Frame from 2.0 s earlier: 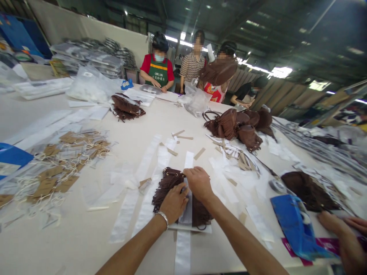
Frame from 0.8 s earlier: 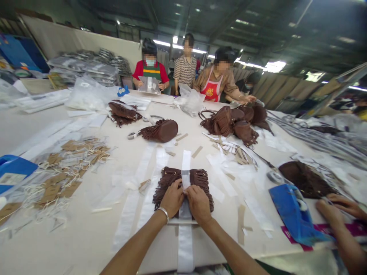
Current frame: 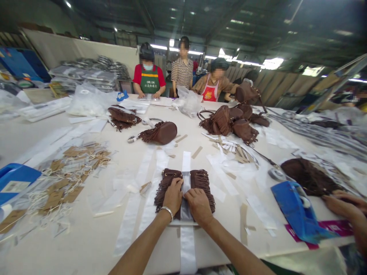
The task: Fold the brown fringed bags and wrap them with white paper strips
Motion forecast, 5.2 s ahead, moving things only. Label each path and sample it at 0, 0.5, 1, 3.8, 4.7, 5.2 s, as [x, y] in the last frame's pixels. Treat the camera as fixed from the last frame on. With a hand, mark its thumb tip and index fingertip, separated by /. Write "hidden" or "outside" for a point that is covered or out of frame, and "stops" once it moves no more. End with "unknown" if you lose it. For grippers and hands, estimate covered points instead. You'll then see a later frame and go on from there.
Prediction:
left hand: [179, 192]/[184, 180] [179, 186]/[182, 176] [179, 183]/[181, 178] [185, 198]/[187, 198] [180, 200]/[183, 200] [180, 201]/[181, 202]

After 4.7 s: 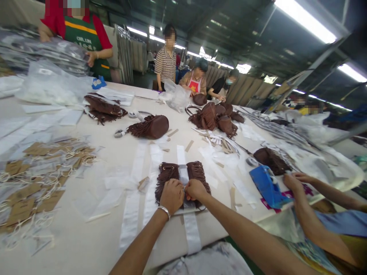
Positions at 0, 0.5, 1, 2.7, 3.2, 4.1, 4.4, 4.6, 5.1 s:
brown fringed bag: [182, 186] [183, 186] [184, 185] [187, 180] [190, 188] [190, 188] [191, 187] [194, 187] [201, 186]
white paper strip: [184, 183] [184, 182] [185, 180] [187, 178] [189, 185] [190, 188] [190, 189] [193, 188] [201, 187]
left hand: [183, 190]/[185, 190] [183, 191]/[184, 192] [184, 186]/[183, 187] [184, 188]/[183, 182] [187, 187]/[186, 184] [185, 210]/[185, 213] [191, 208]/[187, 209] [191, 209]/[186, 209] [201, 202]/[182, 191]

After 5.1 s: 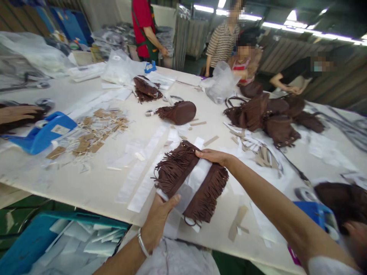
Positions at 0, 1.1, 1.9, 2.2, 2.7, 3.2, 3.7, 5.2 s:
brown fringed bag: [192, 183] [194, 194] [183, 185] [178, 161] [176, 155] [165, 147] [129, 99] [137, 110]
white paper strip: [192, 184] [186, 180] [175, 164] [174, 139] [175, 136] [163, 131] [129, 85] [140, 103]
left hand: [179, 197]/[171, 178] [174, 190]/[175, 175] [156, 168]/[163, 163] [136, 155]/[157, 154] [160, 167]/[165, 161] [132, 147]/[147, 147] [105, 104]/[117, 104] unknown
right hand: [198, 154]/[195, 164] [228, 183]/[215, 176] [210, 179]/[198, 168] [201, 157]/[195, 152] [193, 154]/[193, 143] [180, 142]/[182, 133] [140, 96]/[143, 94] [185, 126]/[181, 122]

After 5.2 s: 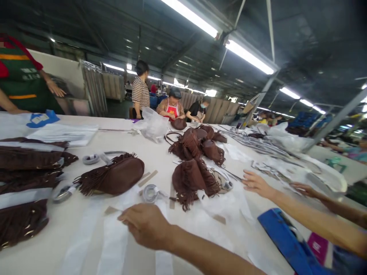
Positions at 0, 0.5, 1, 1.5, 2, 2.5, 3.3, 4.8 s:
brown fringed bag: [194, 182] [191, 183] [191, 183] [218, 207] [231, 193] [246, 196] outside outside
right hand: [128, 222]/[118, 217] [179, 196]/[178, 188] [204, 188]/[193, 186] [196, 203]/[202, 197] [229, 181]/[225, 178] [263, 182]/[248, 172] outside outside

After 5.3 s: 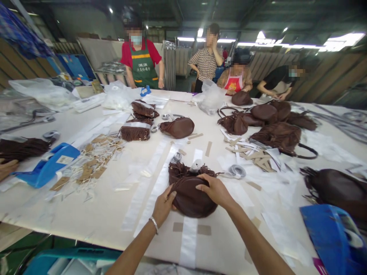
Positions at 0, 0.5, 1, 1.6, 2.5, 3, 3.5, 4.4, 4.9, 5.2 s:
brown fringed bag: [193, 191] [192, 189] [191, 189] [190, 187] [190, 189] [190, 188] [191, 187] [194, 186] [192, 185] [191, 184]
left hand: [177, 192]/[175, 184] [178, 189]/[178, 189] [183, 203]/[183, 191] [197, 217]/[197, 202] [176, 224]/[182, 213] [167, 200]/[172, 188] [165, 198]/[171, 197] [168, 200]/[173, 197] unknown
right hand: [200, 186]/[199, 177] [197, 189]/[197, 185] [198, 188]/[196, 186] [195, 208]/[187, 195] [188, 217]/[183, 201] [185, 219]/[182, 203] stops

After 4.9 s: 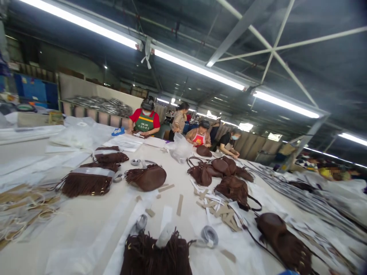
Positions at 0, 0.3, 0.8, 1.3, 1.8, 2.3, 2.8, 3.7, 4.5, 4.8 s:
brown fringed bag: outside outside [156, 273] outside outside [162, 273] outside outside [158, 274] outside

